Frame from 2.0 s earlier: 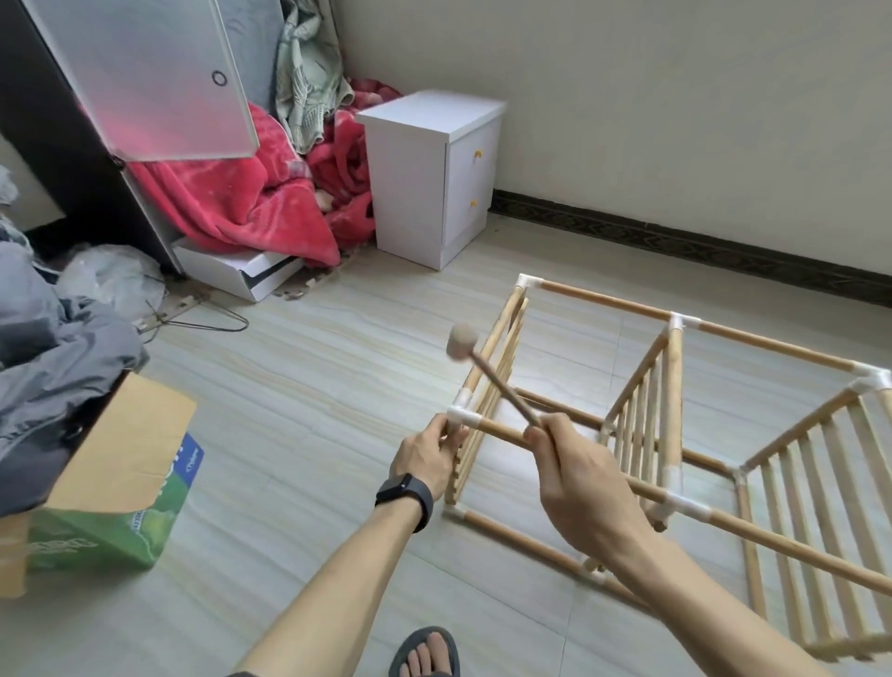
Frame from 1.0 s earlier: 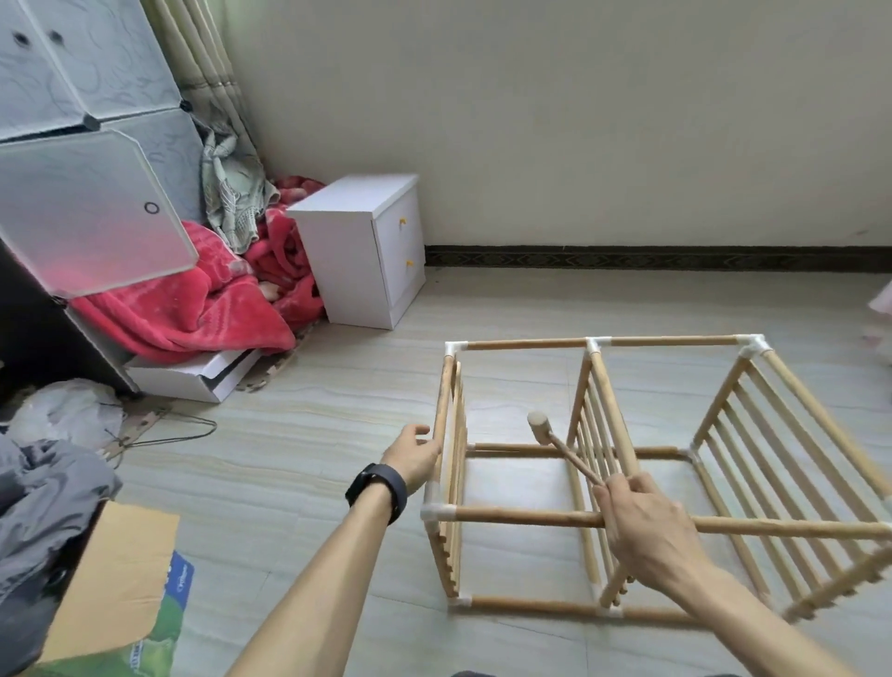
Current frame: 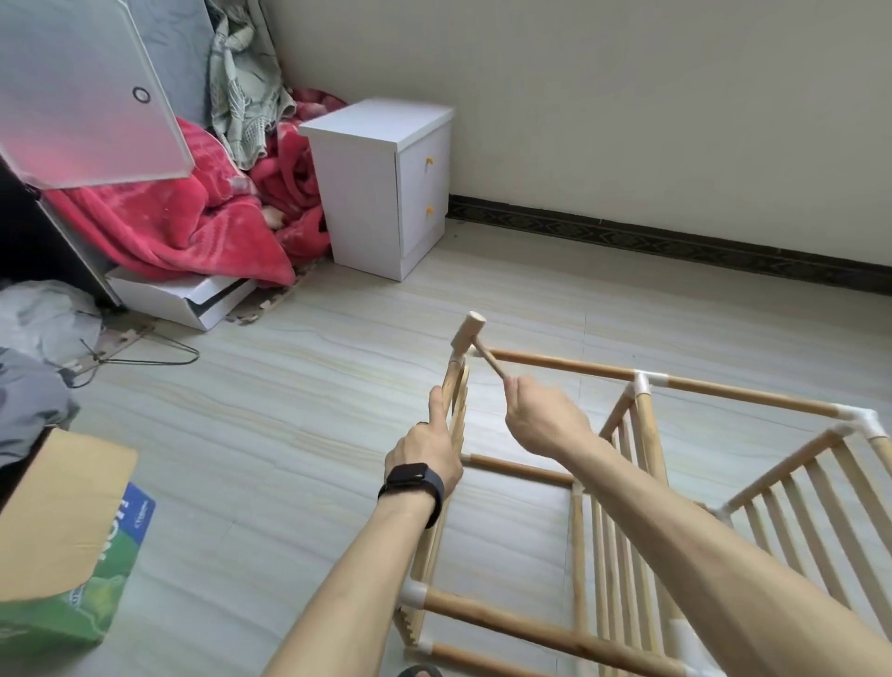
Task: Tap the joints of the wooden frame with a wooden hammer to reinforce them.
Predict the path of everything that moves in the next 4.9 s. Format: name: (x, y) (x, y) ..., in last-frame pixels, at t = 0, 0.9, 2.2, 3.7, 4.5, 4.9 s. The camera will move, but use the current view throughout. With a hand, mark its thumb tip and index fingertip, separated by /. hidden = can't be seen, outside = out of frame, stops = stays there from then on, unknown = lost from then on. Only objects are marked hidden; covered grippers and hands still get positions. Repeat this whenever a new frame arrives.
wooden slatted rack: (627, 523) (629, 529) (624, 520) (634, 528) (592, 473) (615, 468)
wooden mallet handle: (496, 367) (575, 366) (487, 259) (779, 340) outside outside
wooden mallet head: (468, 332) (539, 343) (465, 304) (781, 272) (879, 457) outside
left hand: (441, 452)/(429, 384) (441, 452)/(428, 379) (452, 439)/(432, 386) (640, 488)/(628, 439) (605, 417)/(593, 373) (875, 630)/(800, 608)
right hand: (509, 369)/(515, 393) (587, 379)/(579, 373) (474, 227)/(476, 272) (781, 385)/(751, 404) outside/(889, 617) outside

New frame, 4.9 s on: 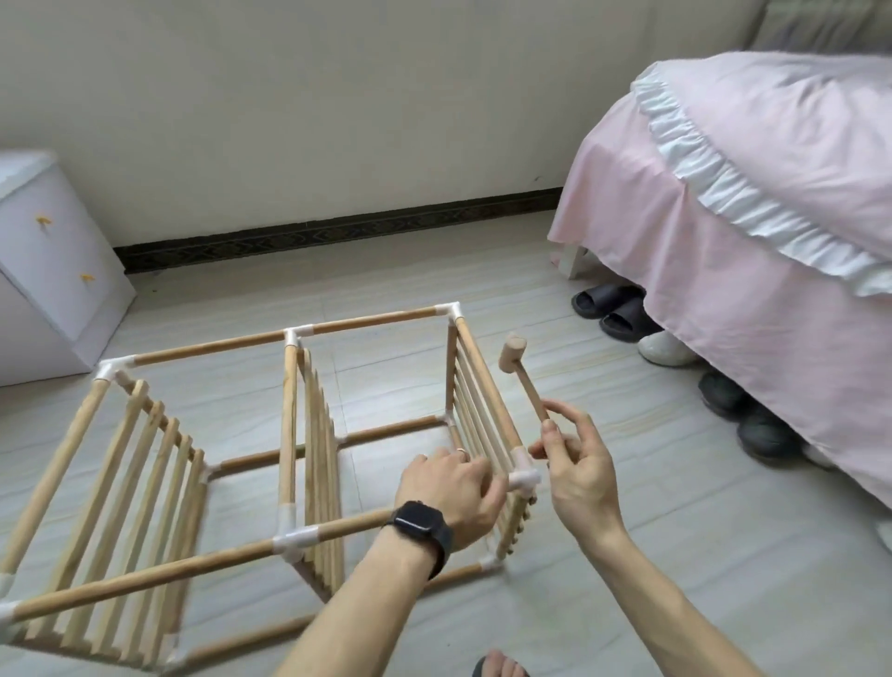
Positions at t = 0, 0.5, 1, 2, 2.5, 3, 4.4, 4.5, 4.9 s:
wooden slatted rack: (307, 468) (306, 479) (300, 481) (293, 494) (293, 493) (291, 493) (334, 454) (316, 442) (305, 446)
wooden mallet handle: (537, 402) (570, 475) (586, 502) (505, 339) (505, 357) (525, 386) (309, 204) (266, 200) (260, 227)
wooden mallet head: (513, 353) (525, 422) (546, 436) (470, 302) (476, 319) (501, 346) (158, 109) (37, 130) (210, 391)
left hand: (504, 471)/(479, 483) (476, 484)/(477, 499) (468, 487)/(466, 503) (332, 469)/(312, 413) (333, 475)/(314, 410) (340, 479)/(324, 436) (228, 390)/(277, 437) (251, 391)/(282, 429) (259, 444)/(262, 458)
right hand: (547, 421)/(537, 403) (609, 511)/(596, 532) (620, 549)/(615, 589) (522, 348)/(521, 369) (519, 357)/(523, 385) (541, 404)/(528, 436) (359, 222)/(375, 211) (309, 209)/(322, 198) (235, 111)/(214, 134)

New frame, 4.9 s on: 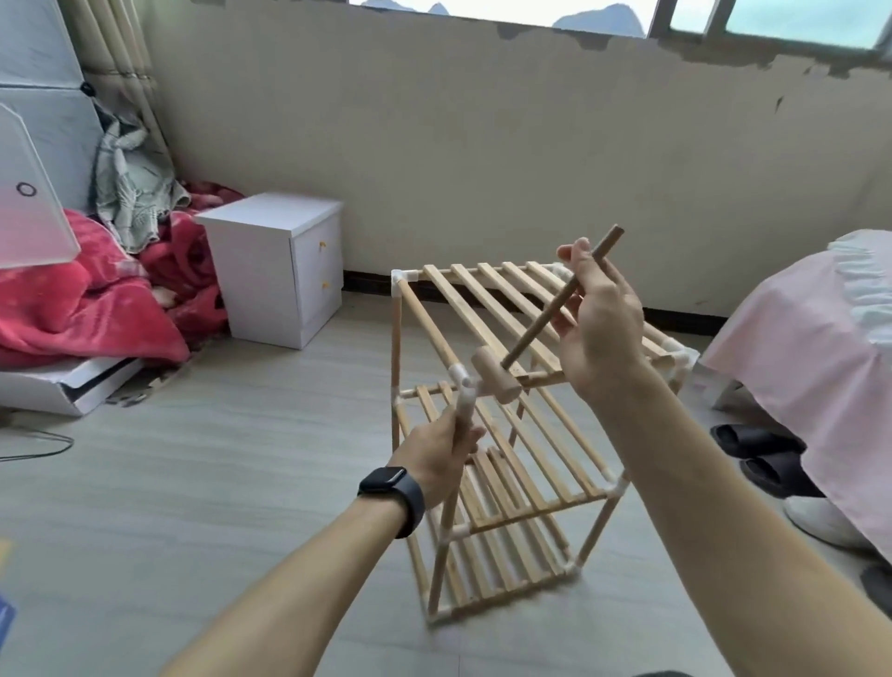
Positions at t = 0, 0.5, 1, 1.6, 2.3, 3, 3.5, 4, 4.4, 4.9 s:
wooden slatted rack: (505, 436) (498, 433) (486, 435) (495, 426) (493, 435) (497, 436) (497, 437) (495, 439) (494, 439) (474, 431)
wooden mallet handle: (560, 297) (515, 207) (463, 277) (524, 382) (504, 419) (494, 376) (476, 383) (478, 373) (466, 377) (693, 411)
wooden mallet head: (496, 374) (456, 319) (439, 367) (426, 406) (433, 355) (438, 321) (415, 346) (417, 317) (398, 337) (653, 344)
left hand: (476, 423)/(477, 432) (458, 435)/(454, 445) (450, 431)/(444, 441) (427, 403)/(424, 383) (418, 392)/(409, 390) (418, 396)/(411, 394) (417, 398)/(414, 392) (417, 395)/(410, 395) (413, 391)/(405, 390) (493, 394)/(503, 321)
right hand: (577, 243)/(558, 249) (497, 145)/(504, 200) (437, 250)/(452, 284) (551, 346)/(516, 376) (518, 444)/(494, 399) (525, 391)/(516, 436) (510, 398)/(512, 431) (504, 394)/(511, 423) (502, 400)/(512, 432) (718, 452)/(696, 480)

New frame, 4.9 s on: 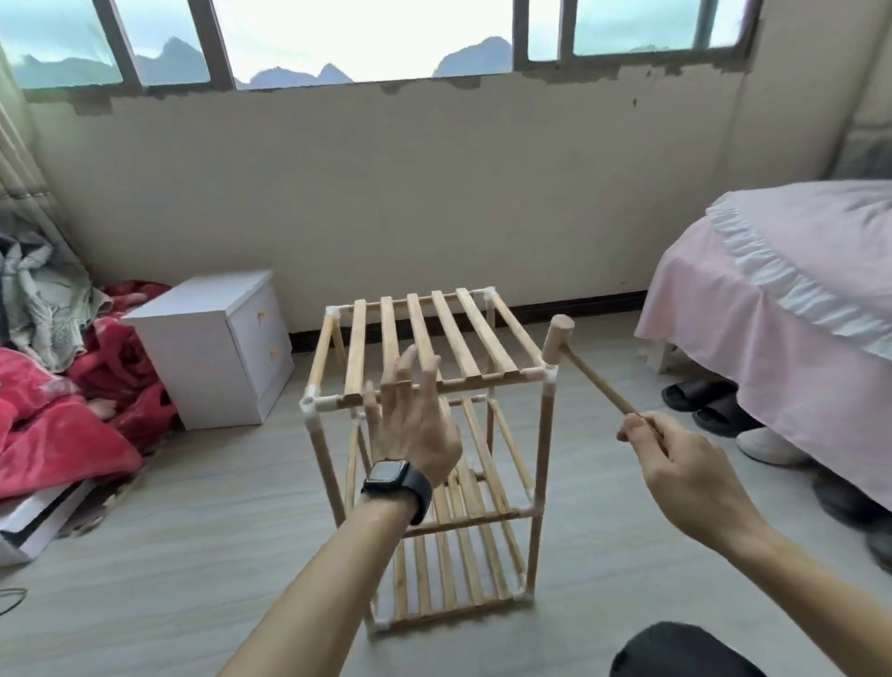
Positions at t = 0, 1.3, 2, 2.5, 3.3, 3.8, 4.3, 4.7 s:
wooden slatted rack: (435, 458) (435, 458) (444, 458) (383, 489) (407, 469) (413, 477) stops
wooden mallet handle: (602, 387) (624, 336) (624, 343) (428, 332) (483, 349) (596, 404) (590, 397) (594, 384)
wooden mallet head: (557, 339) (554, 294) (574, 289) (387, 284) (434, 299) (522, 371) (514, 360) (515, 340)
left hand: (441, 417)/(432, 350) (482, 429)/(499, 352) (485, 431)/(498, 365) (416, 421)/(367, 414) (422, 437)/(425, 369) (470, 439)/(479, 397) stops
right hand: (629, 415)/(620, 444) (662, 357)/(660, 389) (642, 370)/(644, 407) (451, 357)/(453, 379) (512, 381)/(502, 406) (633, 419)/(649, 456) (628, 412)/(638, 454) (634, 401)/(655, 446)

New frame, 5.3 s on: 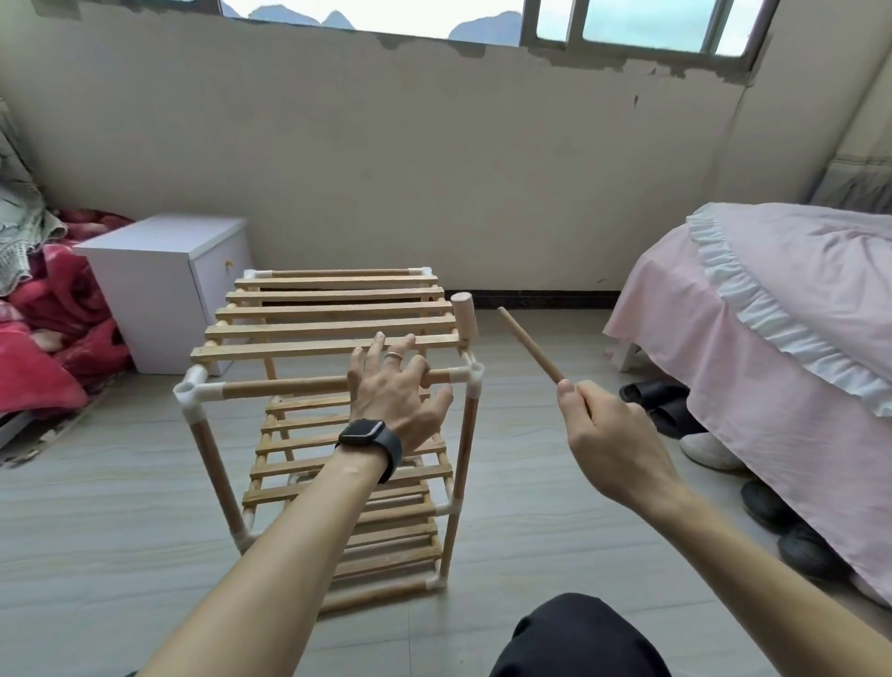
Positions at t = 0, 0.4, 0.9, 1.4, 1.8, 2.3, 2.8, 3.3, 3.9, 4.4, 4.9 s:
wooden slatted rack: (348, 440) (329, 435) (313, 435) (336, 420) (325, 416) (318, 408) stops
wooden mallet handle: (535, 352) (494, 346) (355, 302) (337, 317) (374, 285) (530, 488) (505, 502) (526, 495) (579, 400) (544, 354) (527, 441)
wooden mallet head: (464, 317) (441, 451) (441, 451) (441, 451) (441, 451) (441, 451) (441, 451) (482, 465) (543, 368) (505, 302) (461, 447)
left hand: (447, 390)/(430, 376) (397, 373)/(391, 395) (252, 367)/(257, 351) (292, 377)/(286, 354) (292, 395)/(288, 327) (475, 492)/(489, 471) (439, 458)/(445, 436) (489, 461)/(486, 468) (546, 351)/(557, 372) (511, 286)/(518, 309) (466, 425)/(457, 440)
right hand: (565, 380)/(577, 427) (515, 374)/(515, 414) (387, 327)/(387, 347) (373, 338)/(375, 354) (395, 321)/(382, 339) (544, 507)/(536, 516) (518, 515)/(516, 525) (537, 514)/(528, 517) (602, 423)/(594, 439) (565, 380)/(551, 405) (538, 417)/(515, 435)

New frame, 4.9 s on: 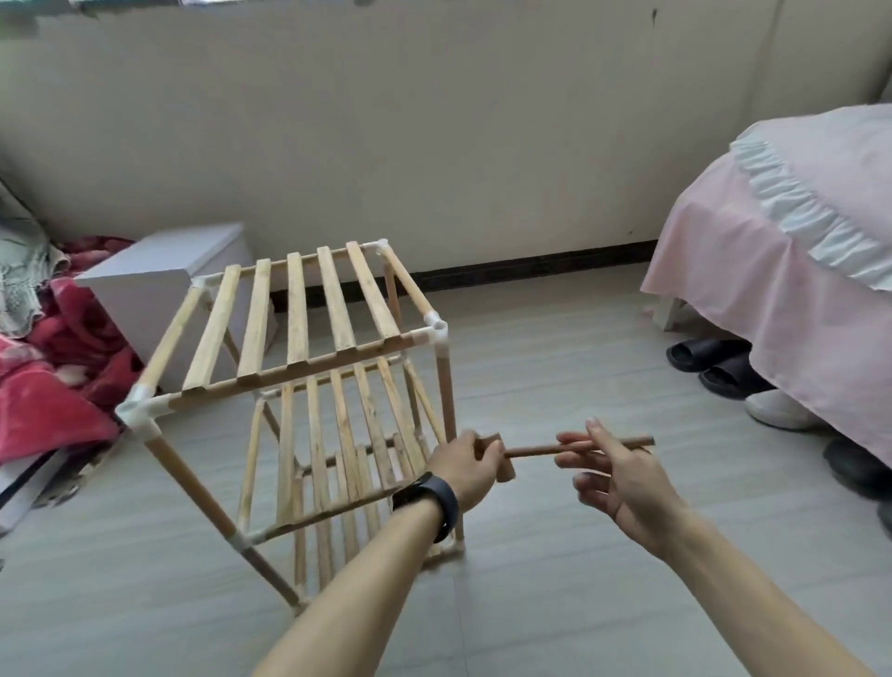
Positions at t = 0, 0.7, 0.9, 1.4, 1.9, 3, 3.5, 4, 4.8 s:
wooden mallet handle: (574, 448) (536, 560) (542, 564) (534, 469) (481, 325) (504, 299) (491, 347) (474, 359) (359, 483)
wooden mallet head: (496, 458) (533, 591) (529, 578) (516, 436) (433, 296) (457, 264) (443, 319) (429, 316) (292, 482)
left hand: (498, 435)/(491, 452) (428, 525)/(420, 458) (427, 528)/(418, 459) (425, 509)/(422, 460) (365, 390)/(364, 318) (370, 419)/(375, 346) (370, 421)/(374, 346) (376, 406)/(381, 339) (298, 480)/(301, 454)
right hand: (584, 419)/(558, 441) (532, 556)/(538, 565) (533, 549)/(537, 560) (532, 473)/(517, 479) (507, 338)/(498, 357) (529, 322)/(521, 311) (514, 362)/(507, 360) (496, 375)/(481, 386) (380, 475)/(384, 489)

